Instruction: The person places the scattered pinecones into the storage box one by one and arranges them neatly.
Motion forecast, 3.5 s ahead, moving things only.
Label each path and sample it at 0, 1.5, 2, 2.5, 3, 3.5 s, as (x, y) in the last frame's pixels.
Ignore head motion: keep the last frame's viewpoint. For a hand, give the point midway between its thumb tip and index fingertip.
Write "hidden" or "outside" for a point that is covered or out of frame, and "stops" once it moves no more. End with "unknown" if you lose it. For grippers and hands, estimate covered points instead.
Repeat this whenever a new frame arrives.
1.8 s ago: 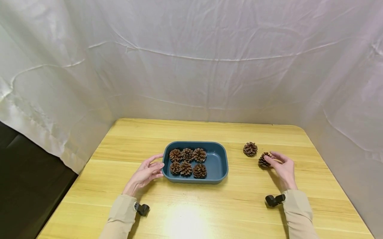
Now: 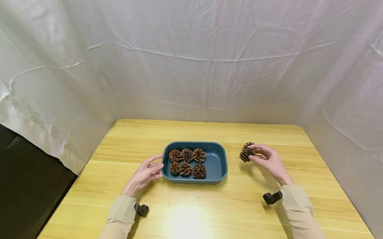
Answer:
brown pinecone: (246, 155) (224, 158) (220, 161) (217, 164) (214, 168) (213, 170)
right hand: (250, 152) (226, 156) (221, 160) (216, 164) (214, 167) (213, 169)

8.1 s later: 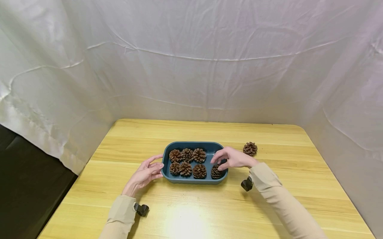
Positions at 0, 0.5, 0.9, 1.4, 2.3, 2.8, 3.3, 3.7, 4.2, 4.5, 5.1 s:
right hand: (216, 166) (217, 163) (222, 159) (233, 151) (249, 146) (254, 145) (255, 144) (254, 143) stops

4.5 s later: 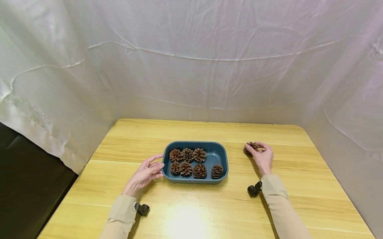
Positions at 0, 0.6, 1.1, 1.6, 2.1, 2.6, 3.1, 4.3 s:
brown pinecone: (250, 149) (251, 149) (250, 149) (246, 146) (239, 144) (232, 144) (227, 145) (217, 151)
right hand: (251, 144) (252, 144) (253, 143) (249, 141) (242, 140) (237, 140) (230, 141) (218, 148)

